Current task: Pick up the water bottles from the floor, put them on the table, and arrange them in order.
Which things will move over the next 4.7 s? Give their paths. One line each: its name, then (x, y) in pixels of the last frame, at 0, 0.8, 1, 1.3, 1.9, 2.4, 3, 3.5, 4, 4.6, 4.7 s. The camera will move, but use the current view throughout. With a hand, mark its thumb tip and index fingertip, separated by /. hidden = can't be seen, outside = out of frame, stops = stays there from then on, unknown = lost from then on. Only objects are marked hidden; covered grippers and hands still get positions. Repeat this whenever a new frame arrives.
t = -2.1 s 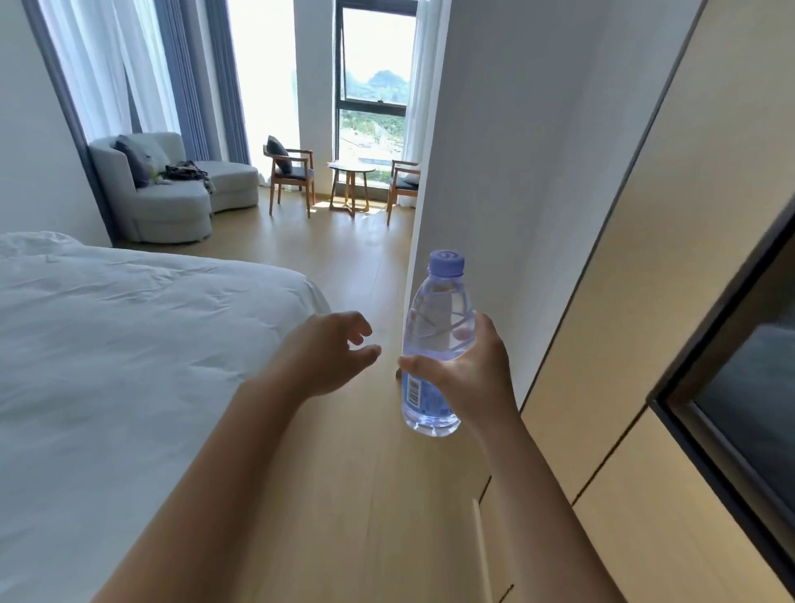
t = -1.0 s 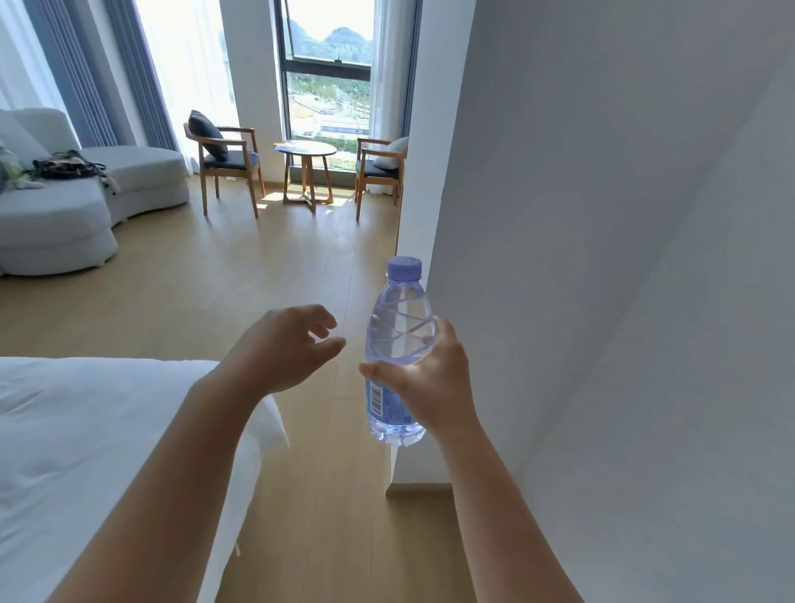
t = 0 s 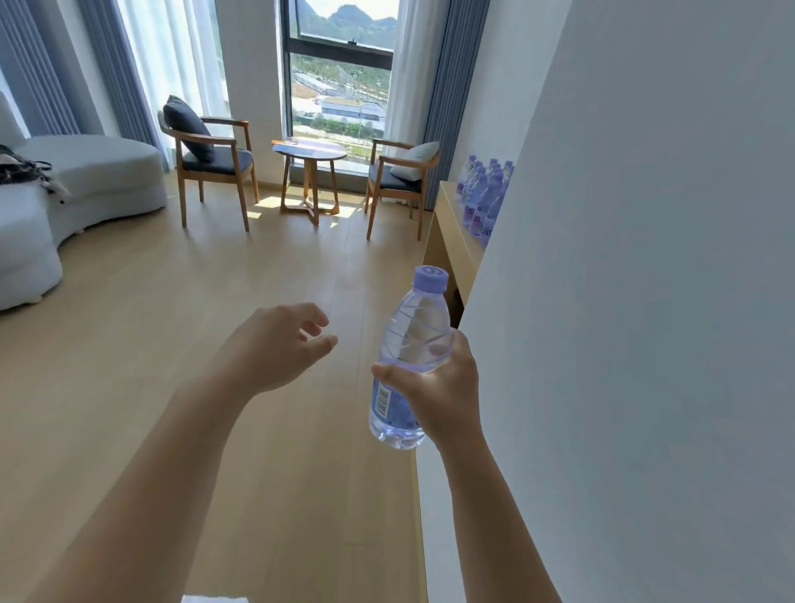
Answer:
clear water bottle with purple cap: (411, 359) (403, 200) (404, 189) (406, 164) (435, 128) (461, 122) (496, 132) (506, 156) (511, 176) (517, 177) (514, 164)
left hand: (334, 334)/(328, 323) (363, 189)/(363, 187) (378, 177)/(378, 175) (392, 160)/(391, 158) (425, 145)/(427, 133) (445, 132)/(457, 132) (479, 145)/(489, 142) (493, 168)/(501, 166) (502, 185)/(507, 185) stops
right hand: (373, 367)/(419, 338) (386, 195)/(407, 187) (388, 185)/(407, 178) (393, 158)/(407, 152) (427, 106)/(444, 116) (461, 107)/(467, 108) (497, 119)/(500, 122) (508, 141)/(510, 145) (511, 159)/(517, 164) (515, 159)/(528, 167) (516, 155)/(527, 163)

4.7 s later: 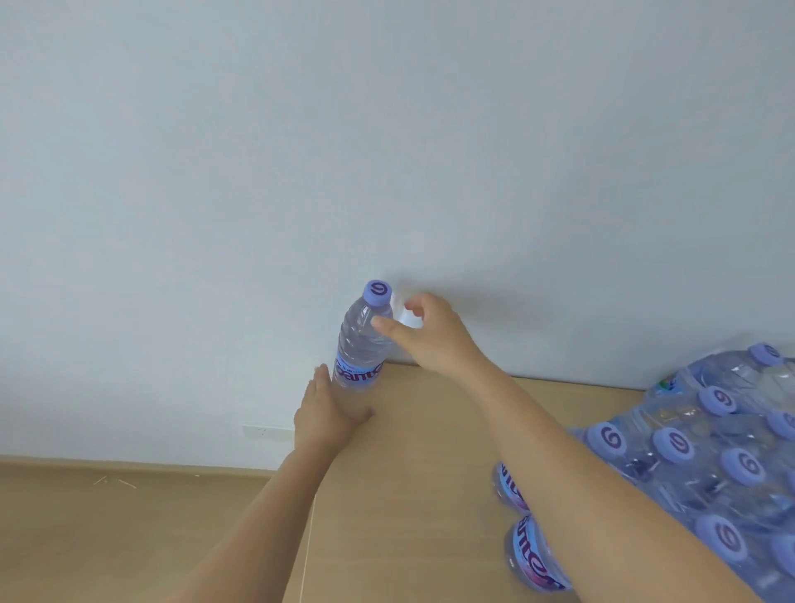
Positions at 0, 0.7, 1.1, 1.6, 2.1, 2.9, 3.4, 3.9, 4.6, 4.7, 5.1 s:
clear water bottle with purple cap: (511, 484) (542, 463) (494, 423) (468, 413) (377, 401) (360, 385) (366, 396) (377, 394) stops
clear water bottle with purple cap: (539, 552) (539, 552) (539, 552) (539, 552) (539, 552) (539, 552) (539, 552) (539, 552) (561, 520) (569, 508) (509, 467)
left hand: (373, 405)/(324, 366) (501, 502)/(467, 427) (498, 535)/(484, 456) (502, 549)/(483, 523) (394, 476)/(359, 422) (363, 432)/(344, 407) (371, 476)/(343, 451) outside/(565, 489) outside/(551, 522) outside/(546, 527) (512, 602)/(482, 524)
right hand: (373, 318)/(403, 301) (571, 454)/(597, 439) (572, 417)/(583, 389) (476, 372)/(482, 352) (364, 409)/(375, 375) (350, 388)/(368, 353) (371, 402)/(394, 358) (557, 420)/(550, 388) (593, 482)/(616, 505) (626, 460)/(635, 491) (534, 446)/(532, 438)

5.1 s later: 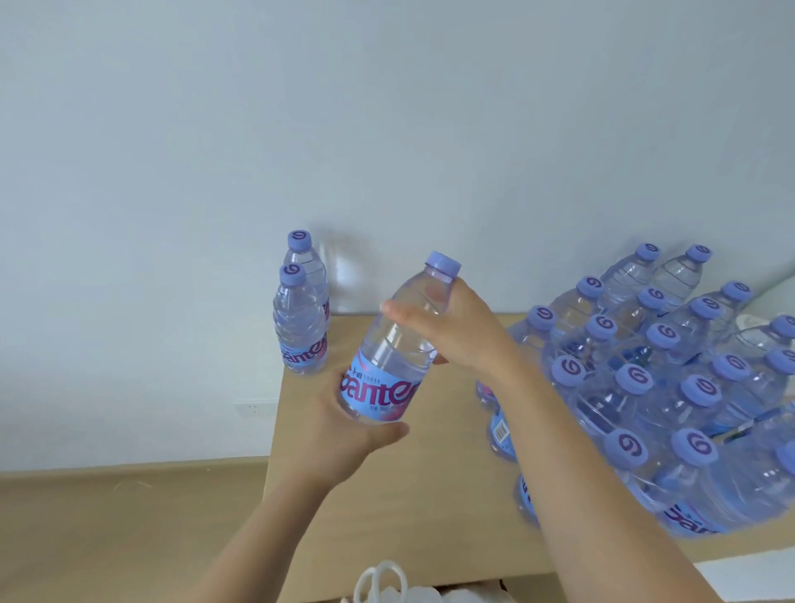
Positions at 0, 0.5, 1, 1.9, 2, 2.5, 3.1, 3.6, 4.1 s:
clear water bottle with purple cap: (397, 342) (308, 367) (296, 364) (297, 348) stops
left hand: (404, 435)/(379, 385) (326, 435)/(302, 401) (319, 410)/(297, 388) (345, 490)/(332, 447) (400, 529)/(398, 484) outside outside outside outside
right hand: (382, 298)/(396, 305) (270, 355)/(301, 314) (255, 365)/(297, 330) (402, 446)/(423, 421) (457, 503)/(475, 480) outside outside outside outside

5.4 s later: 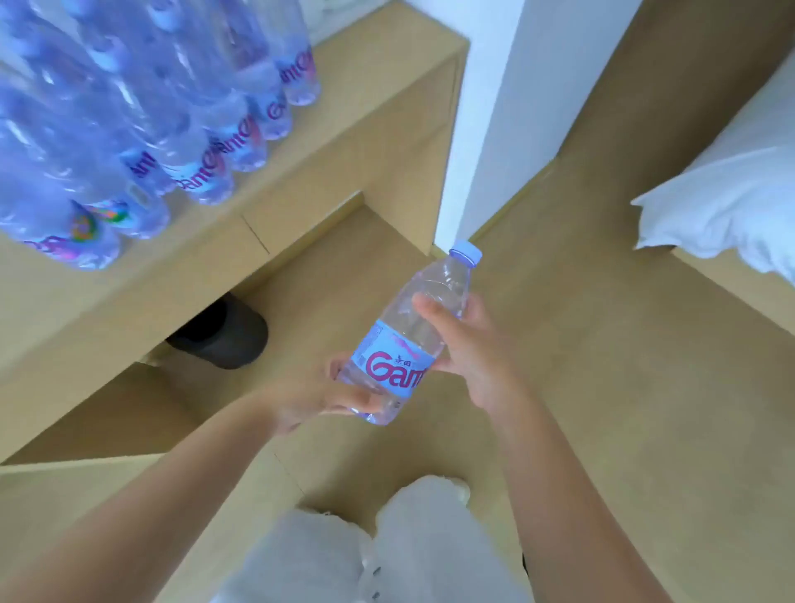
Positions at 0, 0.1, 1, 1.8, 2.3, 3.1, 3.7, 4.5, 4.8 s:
clear water bottle with purple cap: (409, 336) (319, 334) outside outside outside outside outside outside outside
left hand: (379, 421)/(394, 397) (288, 448)/(316, 410) outside outside outside outside (62, 276)/(44, 224) outside outside
right hand: (409, 298)/(422, 295) (305, 301)/(328, 287) outside outside outside outside outside outside outside

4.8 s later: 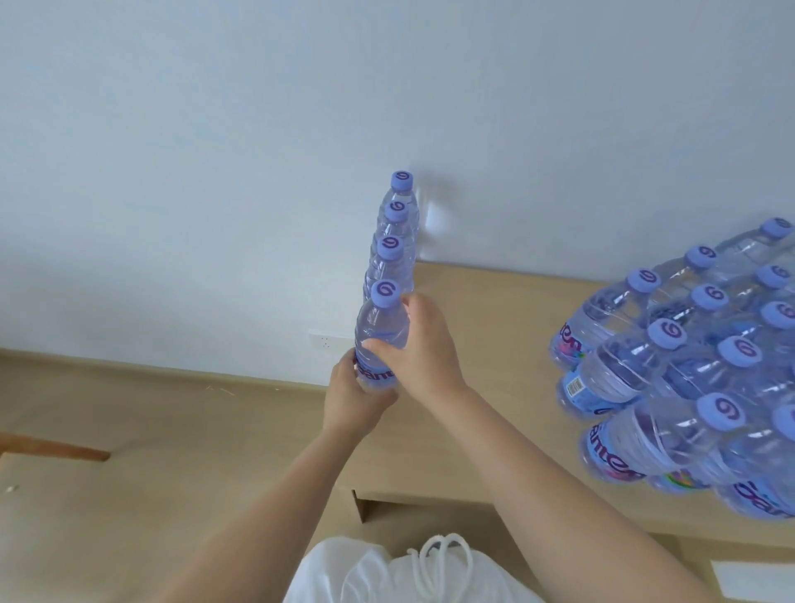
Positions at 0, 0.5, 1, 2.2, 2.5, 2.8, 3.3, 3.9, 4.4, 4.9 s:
clear water bottle with purple cap: (652, 438) (652, 438) (649, 434) (394, 379) (382, 386) (375, 390) stops
clear water bottle with purple cap: (617, 369) (617, 369) (617, 369) (617, 369) (617, 369) (617, 369) (617, 369) (617, 369) (617, 368) (580, 361)
left hand: (400, 384)/(386, 361) (480, 453)/(464, 400) (563, 496)/(557, 425) (408, 463)/(385, 415) (395, 448)/(371, 408) (390, 444)/(369, 408) (391, 433)/(370, 393) (518, 500)/(460, 428) (603, 434)/(560, 372) (583, 428)/(540, 354)
right hand: (367, 335)/(394, 302) (491, 359)/(507, 331) (642, 403)/(724, 386) (362, 361)/(397, 316) (348, 379)/(382, 341) (333, 391)/(379, 346) (331, 388)/(382, 347) (521, 401)/(546, 375) (623, 355)/(652, 321) (603, 309)/(637, 325)

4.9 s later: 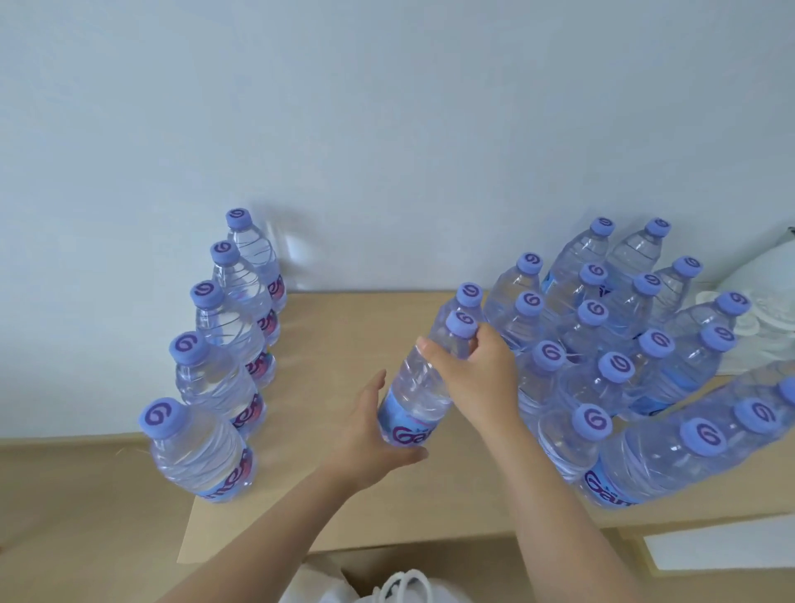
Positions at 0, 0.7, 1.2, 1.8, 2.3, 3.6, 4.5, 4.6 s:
clear water bottle with purple cap: (425, 382) (372, 315) (333, 294) (305, 275) (298, 260) (294, 253) stops
clear water bottle with purple cap: (455, 313) (455, 313) (455, 313) (455, 313) hidden (371, 296) (301, 299) (292, 294)
left hand: (427, 452)/(393, 379) (391, 394)/(375, 375) (361, 343)/(323, 326) (320, 331)/(307, 317) (326, 325)/(306, 316) (397, 366)/(364, 337) (332, 347)/(297, 334) (335, 346)/(295, 334)
right hand: (418, 332)/(453, 343) (342, 267)/(373, 255) (312, 269)/(336, 251) (288, 268)/(302, 239) (288, 269)/(308, 234) (350, 252)/(372, 253) (279, 289)/(289, 279) (276, 288)/(286, 272)

